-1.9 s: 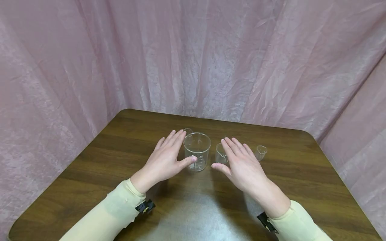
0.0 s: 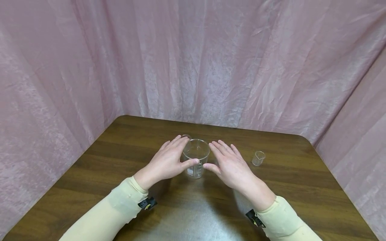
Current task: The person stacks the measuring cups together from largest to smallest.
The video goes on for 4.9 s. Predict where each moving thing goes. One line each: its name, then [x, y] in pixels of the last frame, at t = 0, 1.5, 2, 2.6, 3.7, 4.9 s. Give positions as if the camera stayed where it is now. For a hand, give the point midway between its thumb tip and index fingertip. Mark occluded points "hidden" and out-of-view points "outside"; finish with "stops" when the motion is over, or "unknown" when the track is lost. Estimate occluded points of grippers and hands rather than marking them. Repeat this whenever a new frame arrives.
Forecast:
large glass beaker: [195, 158] [200, 165] stops
right hand: [205, 154] [210, 157] [213, 156] [219, 153] stops

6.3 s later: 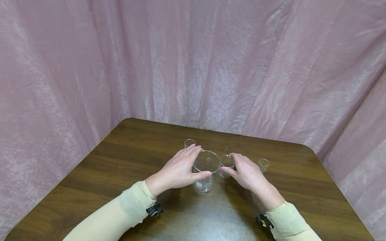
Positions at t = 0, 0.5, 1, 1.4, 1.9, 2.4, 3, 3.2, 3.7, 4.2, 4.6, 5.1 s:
medium glass beaker: [227, 165] [227, 163] [229, 158] [230, 155] [229, 152] [230, 150] [227, 149] [226, 150] [222, 151] [219, 152] [216, 155] [213, 158]
right hand: [224, 162] [225, 159] [227, 154] [227, 152] [225, 149] [226, 146] [223, 146] [222, 146] [218, 146] [215, 148] [212, 150] [211, 154]

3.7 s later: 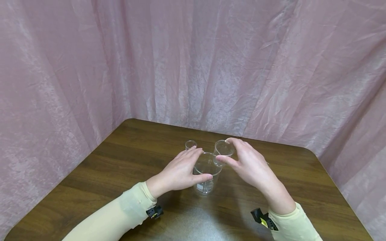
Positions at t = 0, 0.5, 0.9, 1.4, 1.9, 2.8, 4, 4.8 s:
medium glass beaker: [223, 153] [220, 154] [217, 157] [214, 160] [213, 163] [212, 167] [209, 175] [207, 177]
right hand: [219, 148] [216, 150] [213, 152] [212, 156] [211, 158] [208, 162] [206, 169] [207, 171]

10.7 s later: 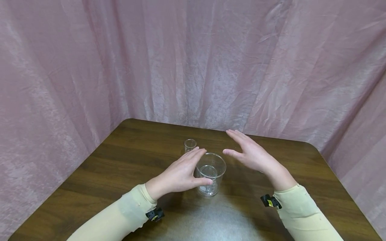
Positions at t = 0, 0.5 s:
right hand: [223, 140] [218, 149]

